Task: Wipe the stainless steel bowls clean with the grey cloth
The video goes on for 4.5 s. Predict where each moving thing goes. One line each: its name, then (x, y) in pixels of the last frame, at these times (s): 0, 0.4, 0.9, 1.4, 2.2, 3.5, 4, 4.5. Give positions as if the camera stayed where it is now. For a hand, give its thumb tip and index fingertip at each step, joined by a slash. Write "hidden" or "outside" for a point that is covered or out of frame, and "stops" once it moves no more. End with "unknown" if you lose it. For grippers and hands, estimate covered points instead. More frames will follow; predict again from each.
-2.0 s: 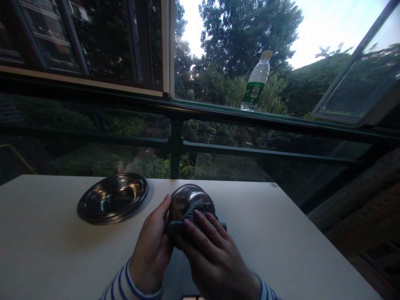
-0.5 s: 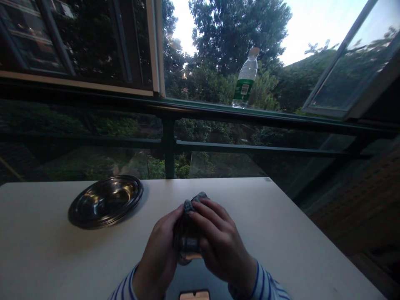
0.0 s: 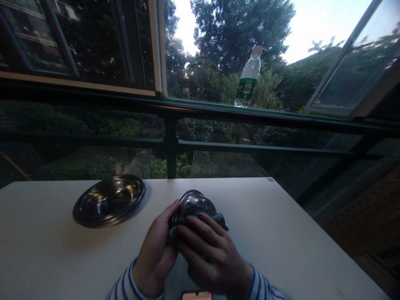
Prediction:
small stainless steel bowl: (192, 217) (193, 230) (197, 232) (194, 222) (180, 204) (200, 217) (199, 210) (175, 217)
grey cloth: (195, 220) (197, 208) (203, 208) (219, 237) (192, 224) (203, 200) (192, 212) (222, 224)
left hand: (185, 204)/(191, 207) (190, 205)/(200, 203) (198, 208)/(206, 210) (186, 201)/(194, 198) (156, 191)/(169, 180) (189, 204)/(197, 197) (183, 202)/(195, 197) (165, 203)/(173, 202)
right hand: (190, 258)/(175, 244) (199, 243)/(189, 223) (213, 221)/(199, 204) (219, 203)/(209, 192) (198, 257)/(178, 239) (208, 230)/(196, 206) (192, 246)/(179, 225) (230, 236)/(217, 222)

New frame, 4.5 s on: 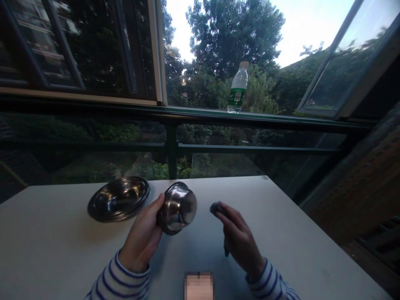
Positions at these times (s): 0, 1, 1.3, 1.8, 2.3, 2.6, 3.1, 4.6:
small stainless steel bowl: (177, 208) (186, 217) (191, 224) (193, 227) (193, 232) stops
grey cloth: (219, 215) (241, 227) (243, 228) (236, 225) (192, 199) (190, 206) (192, 200) (142, 208)
left hand: (168, 198)/(176, 197) (193, 219)/(195, 217) (207, 237)/(209, 236) (210, 226)/(210, 216) (190, 194)/(189, 193) (191, 196)/(192, 198) (160, 187)/(161, 189) (148, 217)/(140, 187)
right hand: (226, 225)/(214, 213) (246, 226)/(241, 211) (248, 223)/(245, 208) (240, 212)/(234, 197) (207, 203)/(205, 187) (199, 207)/(191, 198) (226, 182)/(222, 177) (147, 222)/(140, 173)

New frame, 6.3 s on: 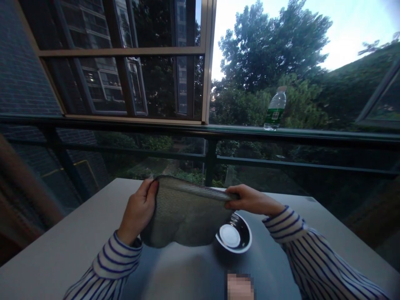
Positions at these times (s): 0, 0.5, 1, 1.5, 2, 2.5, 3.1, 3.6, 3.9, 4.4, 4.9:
small stainless steel bowl: (233, 233) (233, 233) (233, 233) (233, 233) (233, 233) (233, 233) (233, 233) (233, 233) (233, 233) (233, 230) (225, 227)
grey cloth: (186, 212) (191, 211) (186, 210) (182, 215) (191, 213) (195, 222) (207, 212) (217, 218) (235, 214) (240, 220) (227, 237)
left hand: (156, 183)/(159, 183) (163, 188)/(163, 187) (157, 185)/(155, 181) (155, 183)/(152, 182) (169, 201)/(168, 190) (172, 198)/(173, 203) (197, 208)/(199, 206) (216, 214)/(220, 206) (213, 215)/(212, 209) (221, 226)/(221, 221) (214, 229)/(213, 220)
right hand: (227, 206)/(224, 202) (230, 187)/(227, 186) (223, 197)/(218, 194) (224, 220)/(217, 196) (227, 207)/(222, 198) (231, 198)/(230, 203) (201, 241)/(194, 234) (218, 230)/(221, 202) (241, 221)/(235, 205) (250, 229)/(239, 216) (233, 252)/(225, 236)

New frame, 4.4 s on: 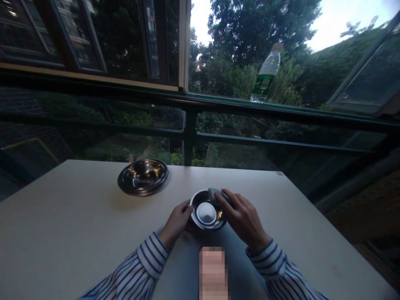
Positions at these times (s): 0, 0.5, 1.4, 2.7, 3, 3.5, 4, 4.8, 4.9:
small stainless steel bowl: (208, 210) (201, 209) (200, 207) (198, 208) stops
grey cloth: (217, 198) (203, 214) (191, 216) (190, 218) (186, 212) (185, 212) (185, 213) (190, 218) (186, 215)
left hand: (197, 206)/(198, 200) (189, 210)/(190, 200) (186, 210)/(186, 202) (182, 208)/(182, 201) stops
right hand: (225, 206)/(215, 196) (208, 227)/(202, 214) (194, 228)/(191, 221) (195, 231)/(192, 223) (185, 220)/(183, 217) (186, 223)/(183, 216) (189, 229)/(184, 219) (194, 231)/(189, 219) (188, 229)/(185, 216)

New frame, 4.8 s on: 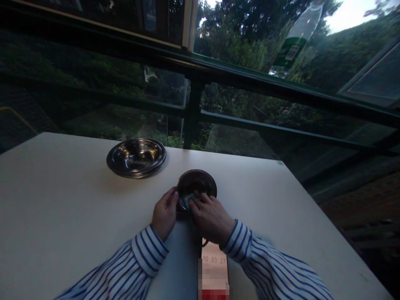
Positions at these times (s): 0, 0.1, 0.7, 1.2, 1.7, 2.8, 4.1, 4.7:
small stainless steel bowl: (197, 193) (197, 192) (192, 191) (191, 192) (190, 187) (195, 190) (192, 188) (192, 188)
grey cloth: (189, 203) (185, 199) (181, 199) (180, 202) (179, 193) (184, 199) (186, 198) (191, 198)
left hand: (179, 192)/(178, 187) (179, 192)/(178, 187) (175, 189)/(175, 184) (172, 187)/(172, 183) (179, 191)/(180, 184) (179, 192)/(179, 184) (176, 190)/(175, 183) (175, 189)/(174, 182)
right hand: (192, 216)/(188, 204) (186, 214)/(183, 201) (186, 213)/(183, 204) (190, 220)/(181, 205) (182, 209)/(177, 199) (187, 211)/(186, 205) (190, 212)/(186, 202) (194, 210)/(193, 205)

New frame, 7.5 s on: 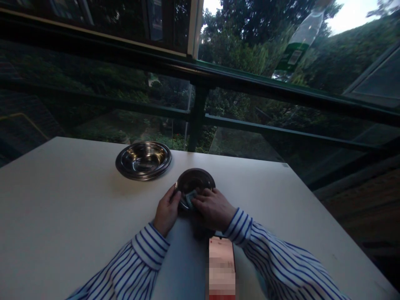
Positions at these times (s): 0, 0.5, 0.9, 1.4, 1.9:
right hand: (194, 214)/(192, 206) (191, 214)/(188, 204) (186, 213)/(184, 202) (183, 211)/(183, 200) (189, 216)/(187, 208)

